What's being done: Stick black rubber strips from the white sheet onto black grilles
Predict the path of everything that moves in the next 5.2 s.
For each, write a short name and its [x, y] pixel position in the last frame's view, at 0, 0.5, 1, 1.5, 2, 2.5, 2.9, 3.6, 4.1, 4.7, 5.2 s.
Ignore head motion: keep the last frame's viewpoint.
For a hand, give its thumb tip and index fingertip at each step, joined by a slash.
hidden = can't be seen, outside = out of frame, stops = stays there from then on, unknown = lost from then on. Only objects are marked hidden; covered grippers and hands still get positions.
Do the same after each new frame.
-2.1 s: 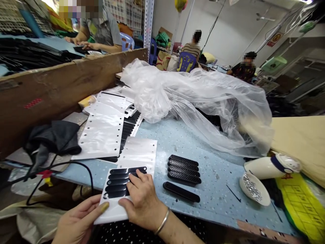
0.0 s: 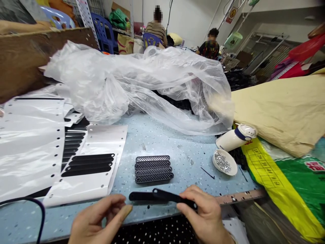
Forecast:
black rubber strip: [174, 198] [170, 177] [164, 167] [154, 177] [151, 178] [149, 178] [148, 178] [151, 177] stops
left hand: [130, 206]/[127, 202] [135, 190]/[135, 184] [136, 176]/[139, 176] [133, 183]/[138, 176] [134, 183]/[138, 178] [134, 182]/[139, 176] [135, 183]/[141, 177] [135, 182]/[141, 178] [136, 181]/[142, 179] [139, 181]/[139, 172] [139, 180]/[141, 174]
right hand: [181, 202]/[178, 198] [173, 179]/[171, 176] [169, 169]/[166, 167] [162, 178]/[158, 175] [160, 178]/[156, 176] [160, 178]/[156, 176] [159, 178]/[157, 176] [161, 178]/[157, 174] [162, 177]/[157, 173] [176, 173]/[173, 169] [171, 175]/[169, 174]

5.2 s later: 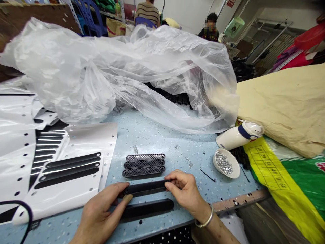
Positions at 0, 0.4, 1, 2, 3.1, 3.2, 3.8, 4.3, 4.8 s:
white backing sheet: [73, 169] [73, 169] [73, 169] [73, 169] [73, 169] [73, 169] [73, 169] [75, 212] outside
black rubber strip: [146, 187] [145, 188] [144, 192] [147, 192] [140, 197] [140, 197] [146, 202] stops
black grille: [146, 190] [145, 191] [144, 194] [147, 194] [140, 200] [140, 200] [146, 204] stops
left hand: [127, 194]/[130, 186] [128, 194]/[130, 183] [135, 192]/[133, 191] [133, 185]/[132, 195] [123, 197]/[127, 194] [123, 199]/[127, 196] [102, 221]/[107, 202] outside outside
right hand: [167, 184]/[164, 182] [166, 184]/[165, 194] [165, 187]/[162, 193] [164, 187]/[162, 194] [154, 189]/[155, 190] [149, 189]/[153, 193] [193, 176]/[183, 177] outside outside

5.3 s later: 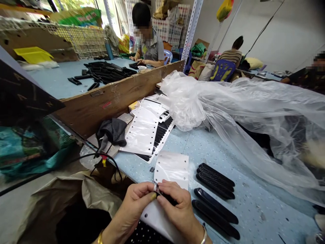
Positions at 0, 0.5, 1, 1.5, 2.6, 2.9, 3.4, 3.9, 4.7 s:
white backing sheet: [168, 191] [173, 178] [176, 172] [171, 150] [175, 149] stops
black rubber strip: [216, 205] [216, 205] [216, 205] [216, 205] [220, 197] [216, 201] stops
black rubber strip: [167, 197] [178, 166] [168, 166] [234, 181] [232, 200] [232, 197] [225, 195] [213, 191] [212, 190]
black grille: [215, 207] [215, 207] [215, 207] [215, 207] [219, 199] [216, 202] stops
left hand: [159, 195]/[160, 195] [165, 174]/[164, 172] [170, 163]/[167, 168] [164, 144]/[162, 135] [206, 182]/[207, 181] [204, 179]/[203, 174] [202, 180]/[204, 173] [201, 178]/[204, 177] [201, 178]/[204, 177]
right hand: [159, 197]/[155, 189] [183, 167]/[178, 174] [177, 171]/[172, 164] [235, 179]/[236, 170] [249, 209]/[245, 209] [247, 204]/[242, 201] [246, 204]/[241, 197] [233, 196]/[227, 191] [231, 195]/[227, 191]

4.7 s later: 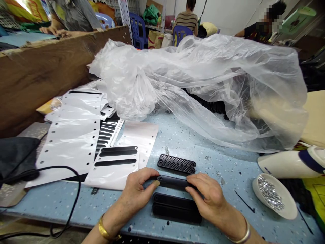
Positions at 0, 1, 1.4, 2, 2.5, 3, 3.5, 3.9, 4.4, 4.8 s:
white backing sheet: [121, 156] [121, 156] [121, 156] [121, 156] [121, 156] [121, 156] [121, 156] [121, 156] [123, 177] [117, 195]
left hand: [157, 181]/[161, 177] [158, 180]/[165, 176] [157, 179]/[160, 171] [157, 179]/[161, 172] [158, 179]/[164, 177] [159, 178]/[164, 176] [159, 178]/[162, 174] [160, 181]/[164, 173] [108, 227]/[110, 208] [68, 233]/outside
right hand: [190, 186]/[185, 184] [190, 185]/[184, 185] [190, 186]/[184, 186] [190, 185]/[184, 185] [190, 185]/[185, 182] [189, 186]/[185, 181] [200, 188]/[198, 180] [196, 180]/[194, 184] [151, 218]/[143, 213] [90, 242]/[87, 233]

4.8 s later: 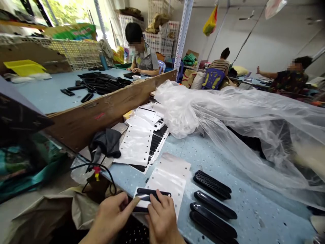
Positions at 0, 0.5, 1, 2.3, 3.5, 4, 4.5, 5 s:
white backing sheet: [164, 188] [162, 195] [166, 192] [159, 151] stops
black rubber strip: [144, 209] [144, 209] [159, 195] [206, 216] [195, 222] [202, 231] outside outside
left hand: [139, 198]/[129, 209] [143, 198]/[145, 199] [155, 192]/[156, 192] [199, 207]/[199, 212] [189, 222]/[191, 222] [195, 222]/[187, 219] unknown
right hand: [147, 214]/[146, 206] [156, 208]/[152, 196] [155, 192]/[149, 197] [201, 216]/[196, 221] [197, 221]/[190, 230] [196, 220]/[191, 232] outside/[215, 236] outside/[226, 241]

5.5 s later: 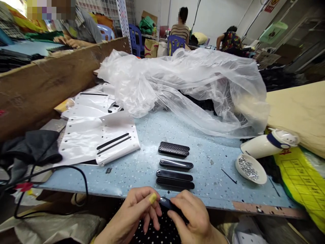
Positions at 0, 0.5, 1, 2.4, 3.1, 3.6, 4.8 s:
black rubber strip: [173, 208] [175, 205] [200, 161] [174, 154] stops
black grille: [174, 151] [174, 151] [174, 151] [171, 158] stops
left hand: [159, 194]/[163, 204] [161, 197]/[158, 206] [156, 161]/[155, 158] [159, 155]/[162, 152] stops
right hand: [175, 210]/[168, 206] [187, 216]/[183, 208] [206, 169]/[201, 165] [184, 155]/[179, 153] [183, 155]/[176, 154] [182, 155]/[177, 155] [184, 155]/[178, 152]

